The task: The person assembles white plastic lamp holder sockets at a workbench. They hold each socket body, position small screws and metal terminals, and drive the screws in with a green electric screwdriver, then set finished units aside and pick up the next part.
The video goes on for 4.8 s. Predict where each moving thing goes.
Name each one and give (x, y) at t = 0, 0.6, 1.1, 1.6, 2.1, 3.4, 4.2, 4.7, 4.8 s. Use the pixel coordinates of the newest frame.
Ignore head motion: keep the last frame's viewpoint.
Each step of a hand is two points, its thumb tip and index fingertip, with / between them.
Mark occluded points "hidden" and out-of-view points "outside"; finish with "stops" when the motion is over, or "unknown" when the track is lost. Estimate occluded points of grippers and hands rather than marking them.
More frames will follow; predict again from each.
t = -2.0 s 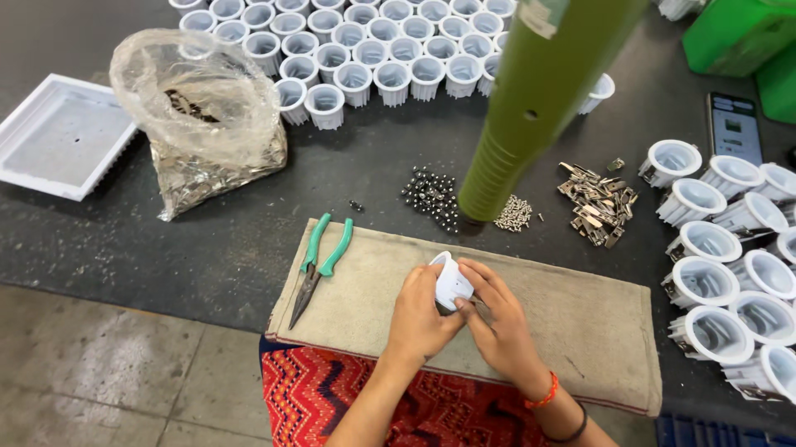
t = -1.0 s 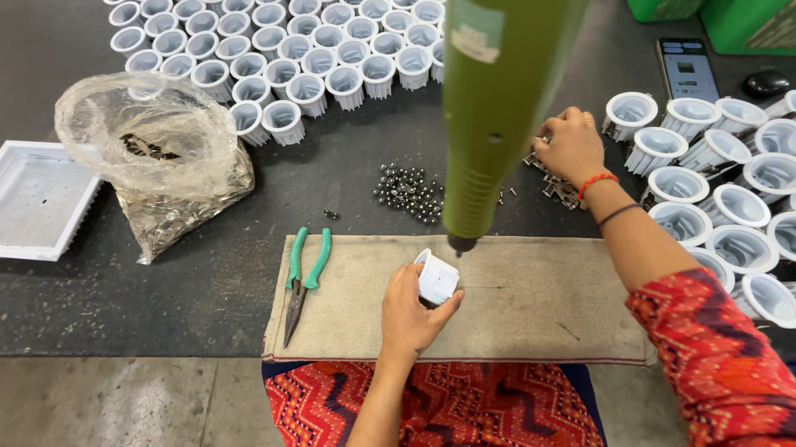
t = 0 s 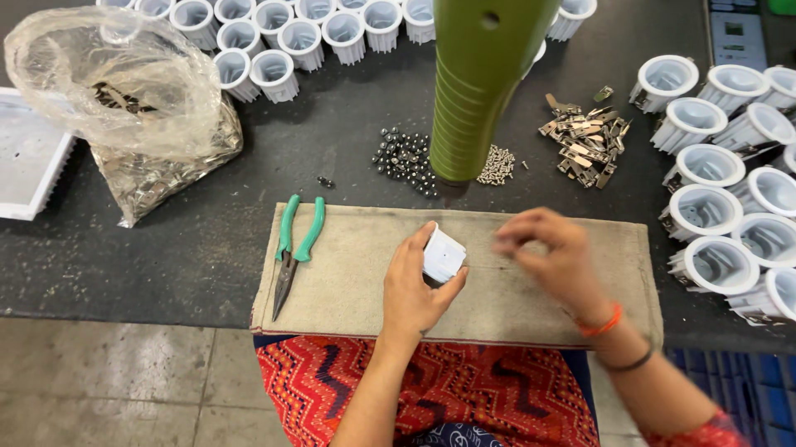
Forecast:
metal terminal clip: (502, 246) (446, 251) (446, 253) (445, 259) (448, 260) (449, 255) (453, 252) stops
left hand: (463, 270)/(430, 223) (460, 272)/(433, 224) (458, 272)/(441, 225) (464, 264)/(443, 226) (467, 263)/(448, 222) (469, 269)/(452, 223) (476, 271)/(458, 220) stops
right hand: (500, 249)/(501, 234) (455, 266)/(458, 249) (453, 268)/(455, 252) (505, 207)/(499, 198) (523, 175)/(525, 164) (465, 266)/(465, 254) (474, 265)/(465, 255) stops

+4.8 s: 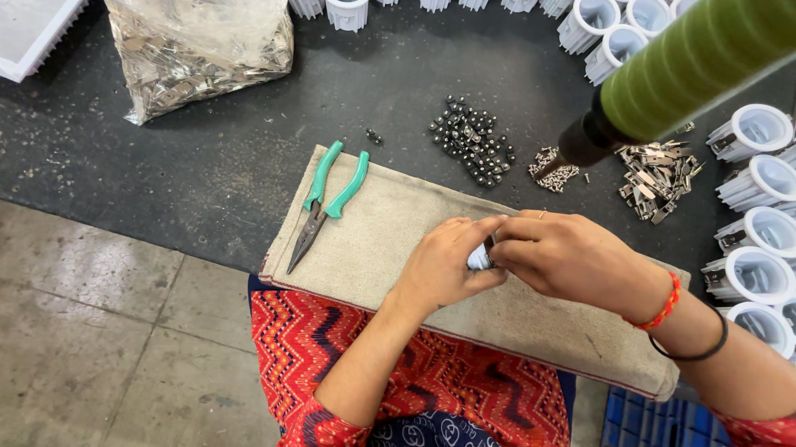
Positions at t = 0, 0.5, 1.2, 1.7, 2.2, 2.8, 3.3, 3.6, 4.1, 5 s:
green electric screwdriver: (678, 75) (678, 75) (678, 75) (678, 75) (678, 75) (678, 75) (678, 75) (678, 75) (678, 75) (749, 144)
left hand: (502, 274)/(501, 216) (501, 275)/(501, 217) (501, 272)/(501, 214) (502, 273)/(501, 215) (496, 273)/(495, 218) (491, 272)/(489, 218) (495, 273)/(490, 219) (494, 271)/(489, 217) (498, 267)/(491, 217) (507, 257)/(491, 213)
right hand: (503, 271)/(503, 259) (507, 273)/(500, 259) (507, 272)/(502, 260) (505, 273)/(500, 262) (500, 275)/(497, 263) (497, 270)/(493, 255) (502, 272)/(496, 258) (498, 262)/(499, 251) (494, 249)/(499, 243) (672, 174)/(686, 150)

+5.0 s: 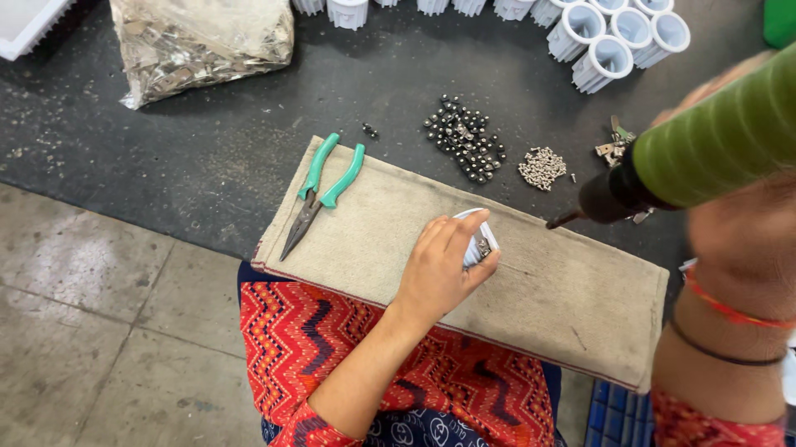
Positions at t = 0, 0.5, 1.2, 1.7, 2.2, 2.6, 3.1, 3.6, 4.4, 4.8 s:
white plastic lamp socket: (476, 240) (475, 241) (475, 242) (479, 242) (482, 245) (483, 247) (480, 241) (469, 236) (459, 236) (453, 234)
metal terminal clip: (481, 243) (481, 248) (482, 248) (485, 250) (491, 257) (495, 264) (486, 246) (472, 234) (464, 241) (455, 232)
green electric screwdriver: (721, 137) (689, 204) (668, 248) (672, 262) (685, 296) (702, 318) (691, 173) (774, 111) (774, 111) outside
small silver screw: (483, 243) (483, 247) (483, 246) (490, 249) (495, 256) (499, 264) hidden hidden hidden hidden
left hand: (497, 254)/(482, 210) (495, 256)/(482, 213) (498, 258)/(482, 213) (501, 259)/(486, 214) (507, 271)/(493, 220) (509, 281)/(496, 228) (500, 261)/(484, 205) (484, 257)/(466, 211) (474, 258)/(453, 229) (470, 256)/(447, 225)
right hand: (652, 170)/(666, 147) (640, 180)/(685, 159) (611, 220)/(655, 209) (602, 231)/(659, 215) (620, 261)/(673, 241) (634, 288)/(684, 259) (609, 203)/(617, 160) (521, 238)/(533, 220) (584, 180)/(548, 172) outside

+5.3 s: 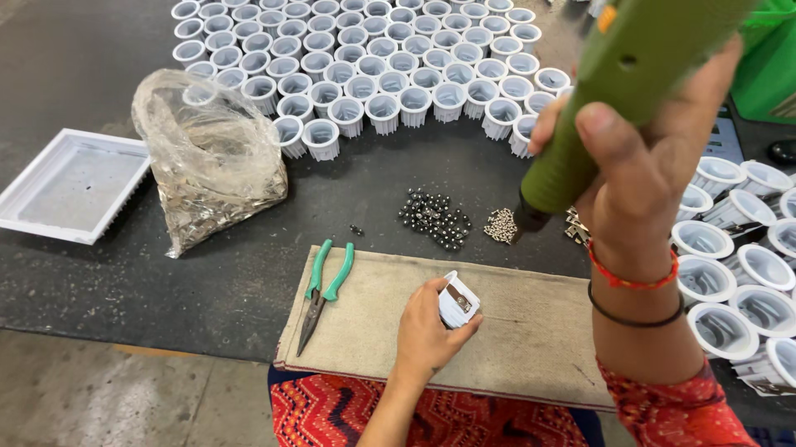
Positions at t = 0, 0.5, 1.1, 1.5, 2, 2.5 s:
metal terminal clip: (459, 298) (463, 303) (463, 306) (469, 304) (473, 303) (477, 303)
green electric screwdriver: (616, 87) (659, 138) (658, 178) (647, 252) (649, 270) (651, 267)
left hand: (479, 317)/(446, 280) (483, 318)/(453, 270) (479, 315)/(457, 273) (485, 314)/(461, 272) (491, 311)/(466, 270) (493, 312)/(467, 268)
right hand: (578, 109)/outside (681, 181)/(669, 107) (740, 229)/(596, 187) (773, 312)/(627, 229) (758, 343)/(623, 247) (775, 332)/(619, 249)

